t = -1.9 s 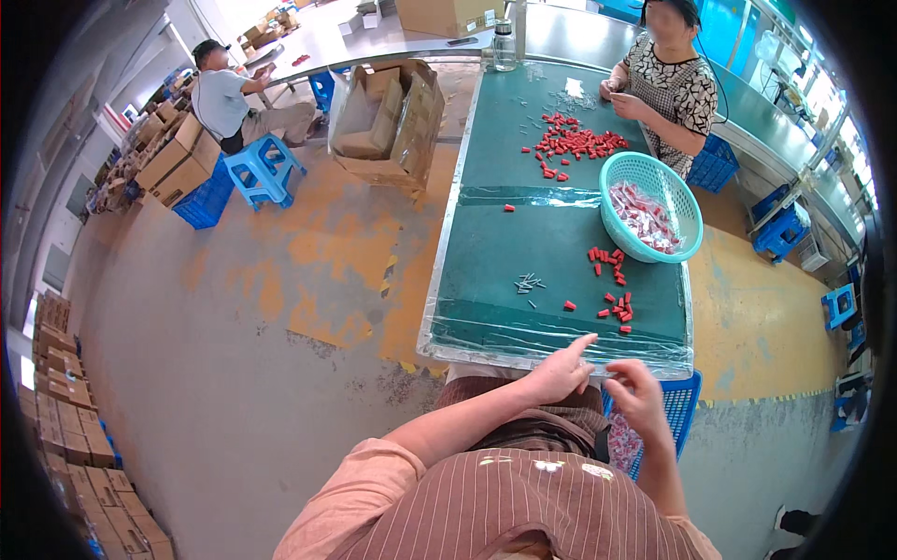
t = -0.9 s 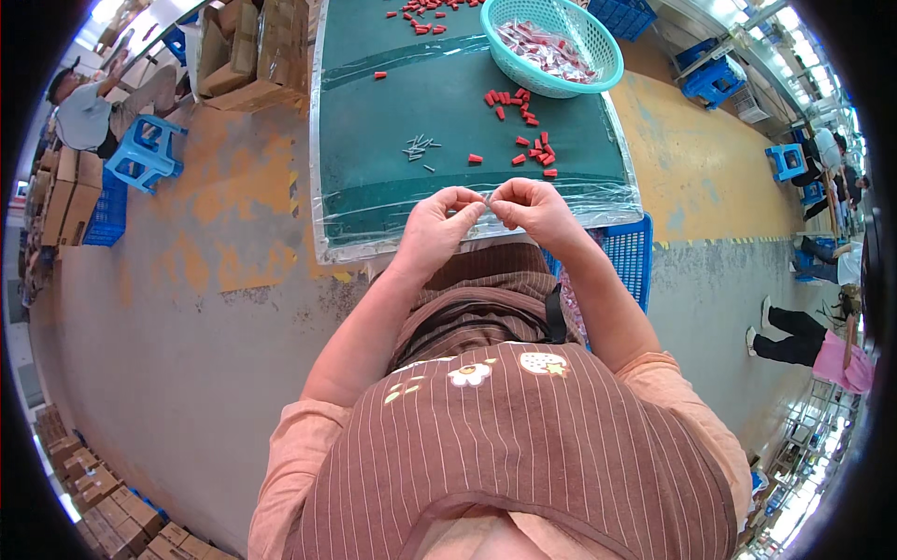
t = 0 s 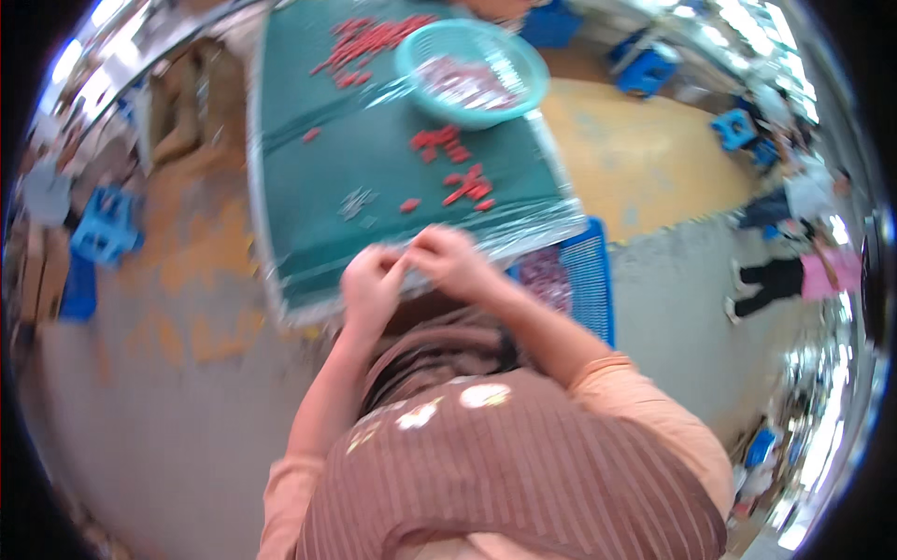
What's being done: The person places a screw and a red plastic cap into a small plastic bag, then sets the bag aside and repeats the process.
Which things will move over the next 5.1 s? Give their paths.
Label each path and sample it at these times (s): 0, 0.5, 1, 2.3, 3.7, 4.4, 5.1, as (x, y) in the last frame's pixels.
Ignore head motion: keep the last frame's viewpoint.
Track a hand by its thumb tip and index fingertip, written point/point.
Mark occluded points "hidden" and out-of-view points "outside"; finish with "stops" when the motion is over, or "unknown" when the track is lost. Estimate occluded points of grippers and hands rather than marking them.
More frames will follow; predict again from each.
small clear plastic bag: (406, 252) (399, 260) (381, 264) (368, 254) (377, 245) (354, 249) (387, 241)
red plastic cap: (409, 204) (409, 204) (409, 204) (409, 204) (409, 204) (403, 217) (397, 228)
left hand: (408, 259)/(400, 260) (396, 268)/(392, 273) (379, 268)/(380, 269) (355, 261)/(355, 268) (367, 251)/(366, 252) (345, 259)/(346, 267) (381, 244)/(379, 247)
right hand: (414, 256)/(419, 253) (409, 265)/(414, 260) (391, 279)/(393, 257) (376, 200)/(375, 197) (416, 213)/(408, 197) (446, 192)/(444, 189) (401, 221)/(402, 212)

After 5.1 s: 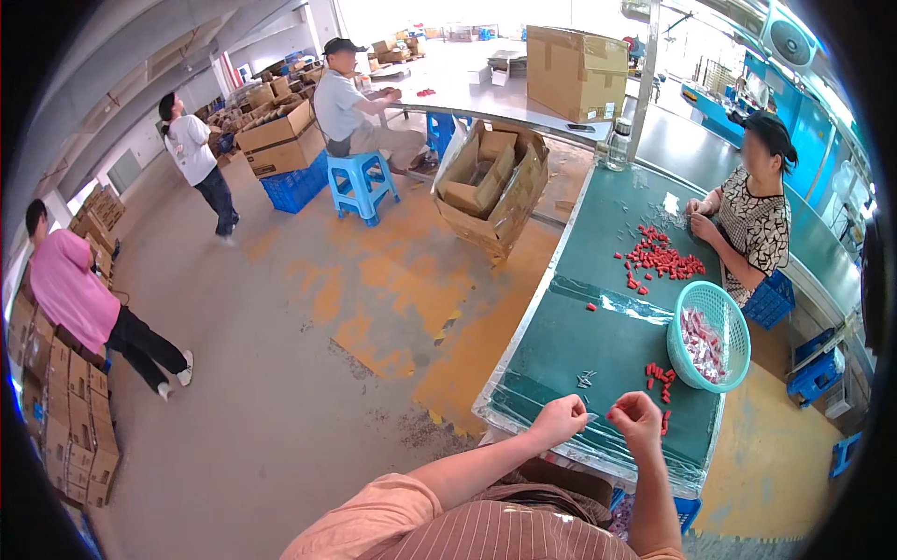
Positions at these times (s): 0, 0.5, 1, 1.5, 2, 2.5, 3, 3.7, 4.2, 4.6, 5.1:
small clear plastic bag: (591, 417) (587, 428) (594, 425) (595, 435) (595, 442) (598, 433) (605, 441) (605, 448) (607, 450) (615, 489) hidden
red plastic cap: (611, 416) (591, 429) (597, 427) (596, 430) (596, 434) (596, 437) (604, 442) (601, 451) (604, 453) (614, 492) hidden
left hand: (587, 416)/(582, 416) (589, 426)/(585, 428) (595, 425)/(590, 427) (595, 431)/(594, 434) (595, 438)/(595, 439) (597, 435)/(595, 437) (604, 436)/(601, 437) (601, 444)/(601, 444) (607, 447)/(606, 448) (609, 479)/(605, 481) (619, 434)/(626, 443)
right hand: (615, 412)/(620, 407) (599, 434)/(602, 427) (601, 432)/(603, 421) (601, 447)/(605, 438) (595, 449)/(601, 444) (606, 436)/(609, 432) (613, 441)/(618, 433) (614, 447)/(620, 441) (611, 449)/(619, 443) (627, 487)/(632, 483) (629, 487)/(636, 475)

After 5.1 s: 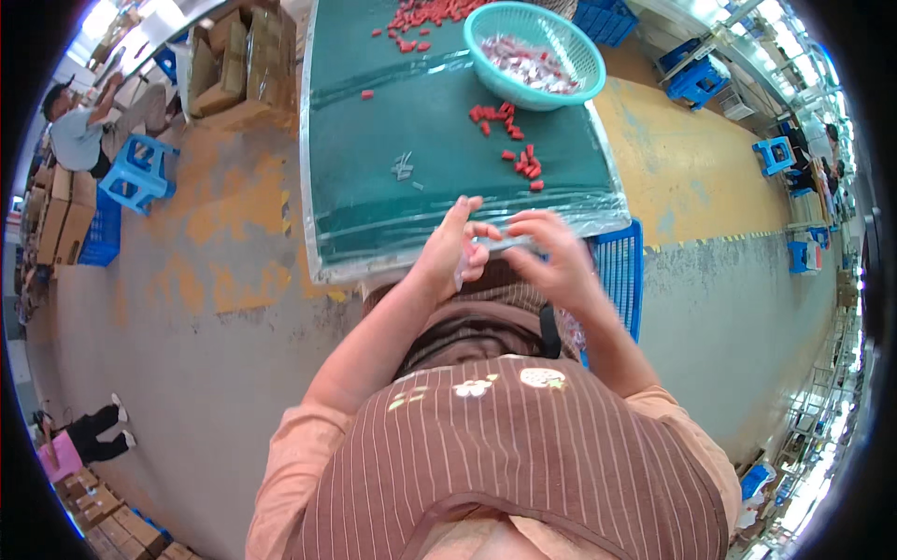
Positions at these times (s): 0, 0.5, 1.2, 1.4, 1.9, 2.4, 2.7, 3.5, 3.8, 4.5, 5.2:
small clear plastic bag: (502, 244) (479, 243) (449, 242) (442, 245) (447, 243) (445, 241) (450, 229) (456, 228) (450, 214) (454, 234) (466, 231)
bunch of small clear plastic bags: (461, 266) (450, 262) (434, 256) (433, 256) (437, 260) hidden hidden (423, 234) (412, 232) hidden hidden
left hand: (460, 200)/(484, 205) (454, 245)/(466, 240) (441, 225)/(446, 234) (437, 219)/(439, 239) (438, 223)/(444, 227) (434, 222)/(443, 223) (434, 227)/(447, 224) (452, 234)/(453, 234) (442, 232)/(441, 235) (453, 241)/(447, 244) (461, 234)/(458, 238)
right hand: (515, 252)/(514, 233) (457, 272)/(455, 261) (467, 242)/(465, 230) (450, 241)/(449, 230) (456, 232)/(457, 232) (450, 232)/(452, 234) (461, 221)/(461, 222) (467, 226)/(465, 225) (468, 205)/(476, 200) (456, 237)/(464, 236) (474, 230)/(474, 232)

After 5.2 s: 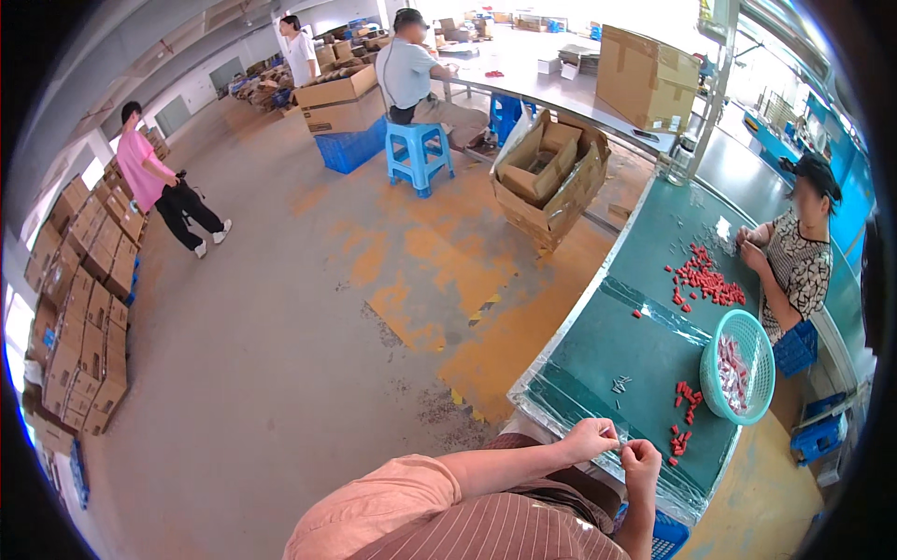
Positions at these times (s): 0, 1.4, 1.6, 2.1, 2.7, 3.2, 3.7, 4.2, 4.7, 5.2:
small clear plastic bag: (621, 445) (600, 404) (600, 406) (601, 407) (605, 417) (607, 420) (606, 418) (605, 417) (609, 421) (638, 426)
red plastic cap: hidden hidden hidden hidden hidden hidden hidden hidden (665, 412) (639, 435)
left hand: (618, 445)/(613, 445) (588, 406)/(585, 409) (588, 406)/(584, 409) (593, 408)/(588, 409) (605, 414)/(601, 417) (604, 415)/(601, 415) (594, 416)/(589, 419) (598, 413)/(594, 415) (602, 415)/(599, 416) (632, 420)/(628, 416)
right hand: (625, 449)/(624, 450) (627, 399)/(631, 401) (622, 405)/(626, 404) (625, 407)/(627, 405) (609, 422)/(613, 416) (613, 430)/(612, 427) (678, 438)/(684, 427) (681, 431)/(684, 425) (668, 422)/(668, 417) (632, 436)/(631, 437)

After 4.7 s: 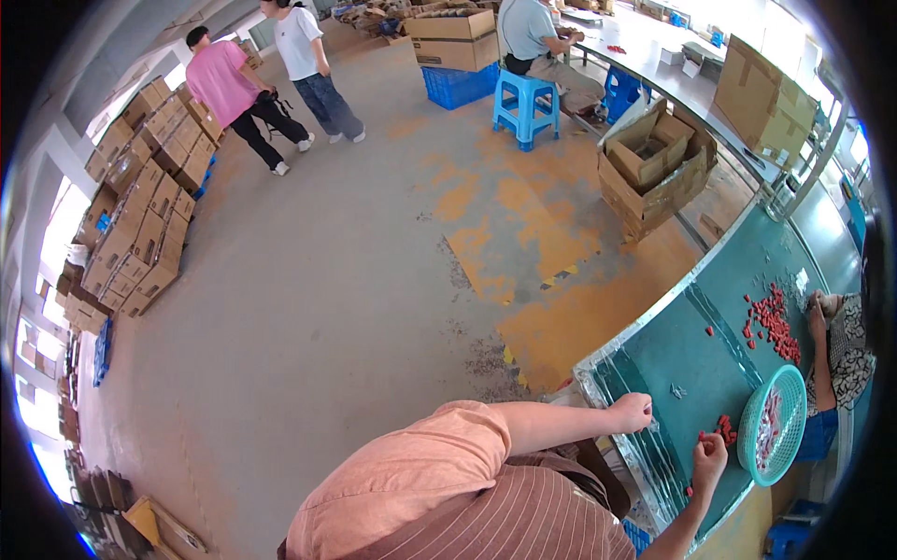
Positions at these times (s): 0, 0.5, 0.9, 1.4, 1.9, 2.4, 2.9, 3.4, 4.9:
small clear plastic bag: (653, 426) (678, 441) (664, 412) (661, 421) (656, 422) (652, 417) (656, 414) (648, 422) (645, 436)
red plastic cap: (702, 437) (676, 451) (662, 427) (657, 425) (653, 424) (652, 417) (657, 413) (649, 423) hidden
left hand: (649, 418)/(646, 418) (675, 433)/(673, 428) (662, 409)/(656, 405) (662, 417)/(658, 418) (658, 415)/(655, 416) (650, 408)/(648, 409) (653, 407)/(651, 409) (646, 413)/(643, 413) (650, 430)/(644, 428)
right hand: (701, 448)/(703, 443) (669, 450)/(668, 451) (669, 424)/(668, 422) (669, 422)/(673, 420) (667, 428)/(671, 423) (645, 452)/(646, 446) (595, 460)/(595, 458) (575, 469)/(576, 465) (652, 442)/(655, 441)

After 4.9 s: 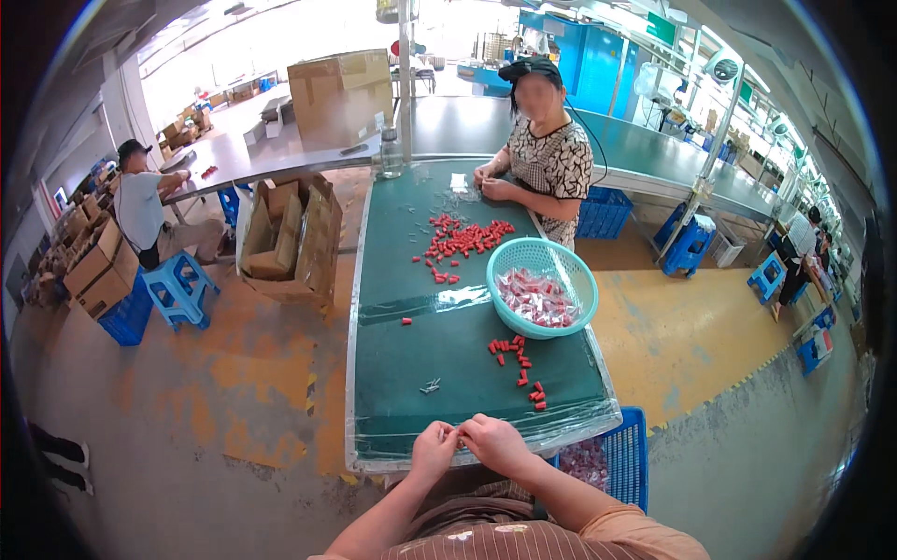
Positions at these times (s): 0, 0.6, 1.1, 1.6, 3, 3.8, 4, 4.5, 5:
small clear plastic bag: (458, 438) (478, 442) (471, 436) (477, 449) (487, 438) hidden hidden hidden hidden
left hand: (458, 429)/(455, 432) (478, 433)/(478, 437) (472, 437)/(470, 438) (474, 444)/(470, 447) (484, 435)/(485, 438) (467, 429)/(475, 414) (465, 426)/(477, 415) (461, 422)/(472, 411) (449, 424)/(460, 411)
right hand: (465, 437)/(468, 433) (482, 448)/(480, 441) (475, 438)/(480, 437) (482, 446)/(486, 441) (497, 438)/(498, 425) (471, 447)/(475, 439) (473, 442)/(478, 439) (463, 442)/(469, 435) (462, 443)/(461, 433)

